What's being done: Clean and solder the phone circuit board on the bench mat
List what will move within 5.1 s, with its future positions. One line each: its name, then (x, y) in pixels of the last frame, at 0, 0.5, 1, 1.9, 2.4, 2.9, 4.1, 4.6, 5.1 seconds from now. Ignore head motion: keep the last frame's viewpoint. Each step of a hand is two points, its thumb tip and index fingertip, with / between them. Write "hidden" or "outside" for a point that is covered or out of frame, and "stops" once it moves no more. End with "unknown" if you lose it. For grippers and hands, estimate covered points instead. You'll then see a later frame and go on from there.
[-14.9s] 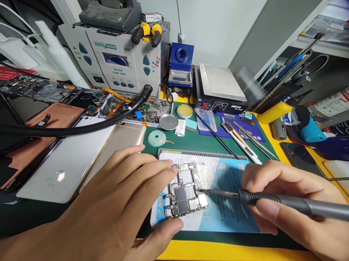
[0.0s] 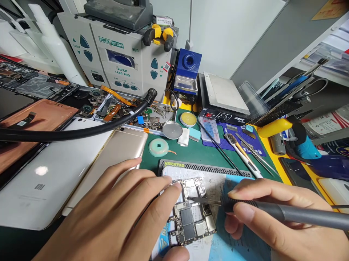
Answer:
grey-handled soldering iron: hidden hidden (280, 202) (347, 206) (313, 186) (314, 178) (330, 184) (346, 188) (323, 186)
pale green solder wick spool: (158, 147) (158, 147) (158, 147) (158, 147) (158, 147) (156, 148) (180, 184) hidden hidden
left hand: (165, 219)/(179, 195) (173, 217)/(180, 192) (169, 218)/(181, 195) (137, 204)/(157, 224) (162, 158)/(159, 141) (160, 156)/(162, 140) (195, 189)/(180, 170) unknown

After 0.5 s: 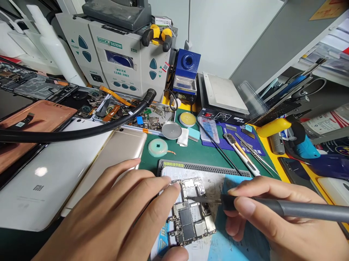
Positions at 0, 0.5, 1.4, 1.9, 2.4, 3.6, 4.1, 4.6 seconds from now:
grey-handled soldering iron: hidden (279, 201) (345, 205) (312, 186) (313, 178) (329, 183) (345, 187) (321, 186)
pale green solder wick spool: (158, 147) (158, 147) (158, 147) (158, 147) (156, 148) (179, 184) hidden hidden
left hand: (172, 217)/(179, 192) (169, 218)/(180, 195) (136, 204)/(156, 224) (162, 158)/(159, 142) (160, 156)/(161, 140) (194, 189)/(179, 170) unknown

